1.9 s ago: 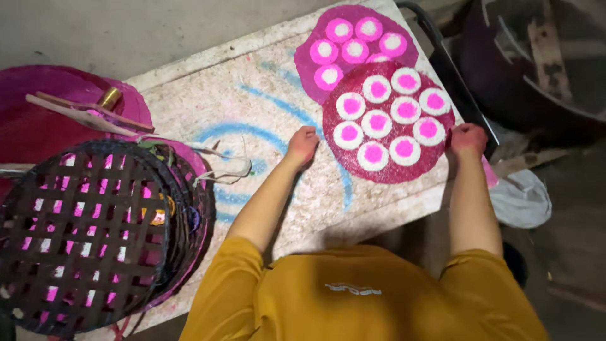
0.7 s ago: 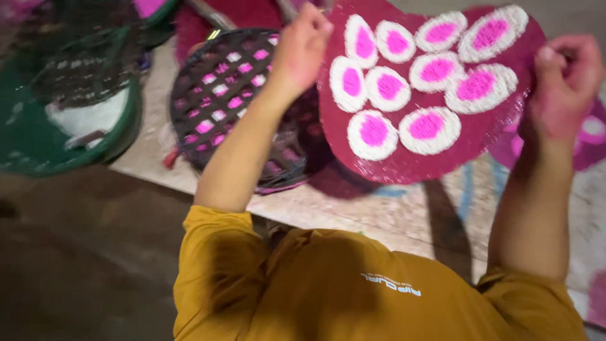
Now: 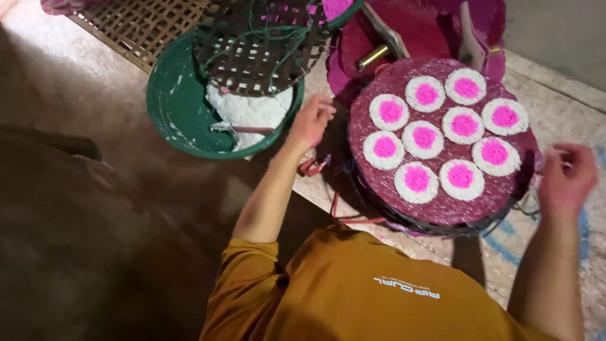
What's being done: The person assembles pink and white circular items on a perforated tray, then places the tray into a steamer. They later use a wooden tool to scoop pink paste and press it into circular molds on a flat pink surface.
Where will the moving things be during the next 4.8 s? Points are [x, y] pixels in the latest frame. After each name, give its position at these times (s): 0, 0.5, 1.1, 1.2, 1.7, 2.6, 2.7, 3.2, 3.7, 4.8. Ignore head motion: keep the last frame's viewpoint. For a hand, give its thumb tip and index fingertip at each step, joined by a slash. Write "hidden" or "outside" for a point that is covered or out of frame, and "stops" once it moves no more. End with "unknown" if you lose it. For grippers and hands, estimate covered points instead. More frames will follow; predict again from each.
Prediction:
maroon mat with white-rimmed dough rounds: [442, 142] [442, 142] [442, 142] [442, 142] [442, 142] [442, 142] [442, 142] [442, 142] [442, 142] [489, 182]
stack of dark woven trays with string handles: [440, 185] [440, 185] [440, 185] [440, 185] [440, 185] [440, 185] [440, 185] [440, 185] [440, 185] [491, 204]
small blue-purple plastic cup: hidden hidden hidden hidden [322, 59] [333, 83] [334, 86] [383, 60] [481, 136] [481, 136]
left hand: [330, 110]/[331, 101] [359, 109]/[365, 103] [336, 100]/[346, 82] [331, 79]/[328, 64] [329, 70]/[325, 61] [341, 97]/[347, 91] [337, 89]/[339, 85] [361, 76]/[373, 71] [326, 115]/[335, 115] [425, 142]/[444, 143]
right hand: [550, 154]/[554, 154] [605, 191]/[603, 186] [600, 220]/[591, 218] [592, 223]/[587, 221] [584, 234]/[587, 232] [546, 192]/[546, 194] [540, 172]/[540, 174] [394, 55]/[400, 45] [537, 124]/[546, 112] [560, 249]/[539, 239]

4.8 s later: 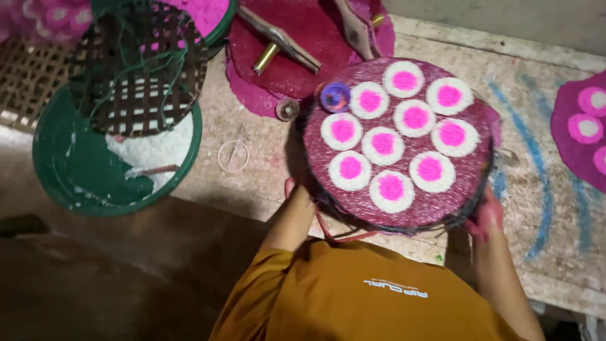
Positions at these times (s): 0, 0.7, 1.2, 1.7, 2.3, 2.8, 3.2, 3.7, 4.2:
maroon mat with white-rimmed dough rounds: [400, 142] [435, 150] stops
stack of dark woven trays with string handles: [396, 166] [437, 165] [431, 174] stops
dark woven tray with green string: [138, 68] [138, 68] [138, 68] [138, 68] [138, 68] [138, 68] [138, 68] [125, 73] [94, 69]
small dark purple plastic cup: hidden [307, 125] [311, 129] [382, 146] [533, 211] [559, 188] [515, 128] stops
small clear plastic cup: [288, 109] [288, 109] [300, 122] [371, 151] [392, 218] [453, 236] [444, 227] stops
left hand: [328, 125]/[348, 119] [318, 144]/[312, 137] [310, 122]/[294, 107] [387, 172]/[385, 134] [426, 236]/[428, 201] [490, 280]/[503, 215] [385, 188]/[374, 162] [169, 91]/[178, 84] [57, 108]/[67, 94]
right hand: [484, 181]/[466, 177] [521, 191]/[500, 183] [555, 213]/[524, 203] [553, 200]/[554, 185] [559, 205]/[558, 197] [593, 184]/[596, 180] [555, 122]/[568, 108] unknown

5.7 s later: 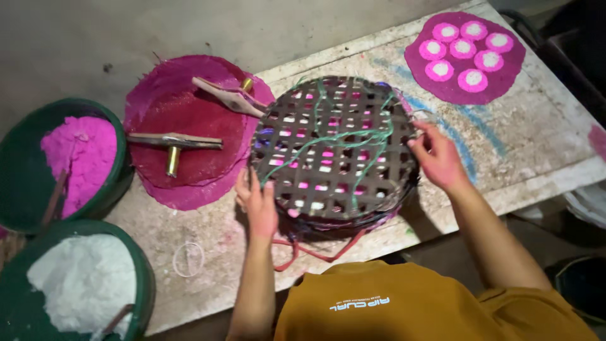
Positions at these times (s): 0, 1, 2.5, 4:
magenta mat with pink-rimmed dough rounds: [464, 55] [502, 34] [347, 96] [329, 137]
stack of dark woven trays with string handles: [339, 185] [339, 185] [339, 185] [358, 172]
dark woven tray with green string: [335, 147] [308, 158] [308, 158] hidden
left hand: [270, 184]/[253, 167] [441, 45]/[432, 31] [268, 105]/[261, 111] [246, 251]/[238, 242]
right hand: [412, 142]/[415, 123] [536, 58]/[538, 58] [410, 7]/[409, 8] [450, 118]/[431, 138]

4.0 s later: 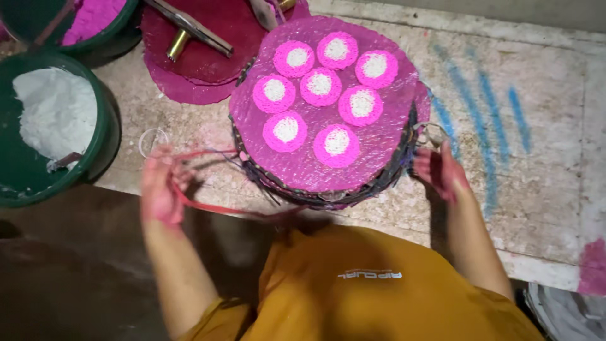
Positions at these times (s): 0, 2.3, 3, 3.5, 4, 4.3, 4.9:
magenta mat with pink-rimmed dough rounds: [324, 100] outside outside outside stops
stack of dark woven trays with string handles: [327, 147] outside outside outside stops
right hand: [447, 141]/[420, 152] outside outside outside outside outside outside

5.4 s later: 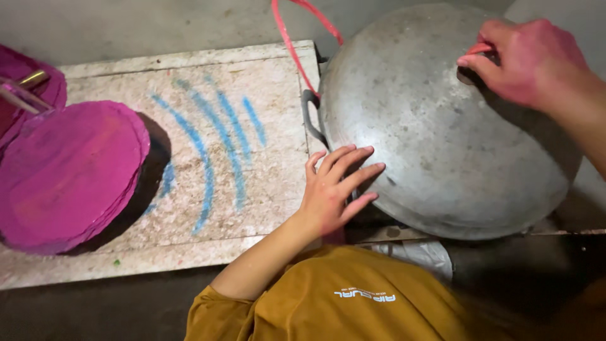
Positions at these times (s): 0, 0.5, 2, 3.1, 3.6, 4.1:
bunch of plain pink round mats: [68, 175] [68, 175] [68, 175] [59, 167] [0, 131] [57, 160]
left hand: [375, 197]/[380, 167] [366, 189]/[369, 158] outside [11, 223]/[9, 211] [15, 223]/[23, 210] outside/[35, 211]
right hand: [465, 64]/[487, 56] [453, 72]/[476, 64] [116, 243]/[116, 228] [94, 127]/[105, 127] [52, 150]/[58, 152] [91, 109]/[97, 112]

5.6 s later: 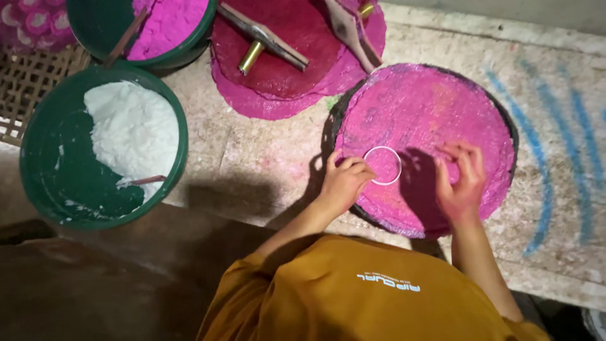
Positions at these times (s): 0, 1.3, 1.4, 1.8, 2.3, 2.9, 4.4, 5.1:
thin white ring mold: [382, 165] [380, 144] [380, 144] [380, 144] hidden hidden hidden hidden
wooden dough press with brass nozzle: [348, 28] [286, 65] [275, 162] [283, 259] [105, 187] [59, 90] [56, 36] [194, 101]
wooden spatula with pink paste: [127, 38] [127, 38] [127, 38] [127, 38] [127, 38] [129, 34] [116, 0] [173, 93]
left hand: [367, 178]/[374, 173] [232, 130]/[202, 103] [247, 164]/[236, 148] [237, 283]/[258, 262] [87, 210]/[108, 187] [46, 85]/[57, 83] [58, 28]/[59, 33] [181, 104]/[184, 91]
right hand: [442, 157]/[443, 147] [310, 91]/[302, 77] [307, 161]/[293, 133] [260, 275]/[276, 252] [230, 157]/[220, 135] [113, 19]/[120, 11] outside [187, 97]/[167, 82]

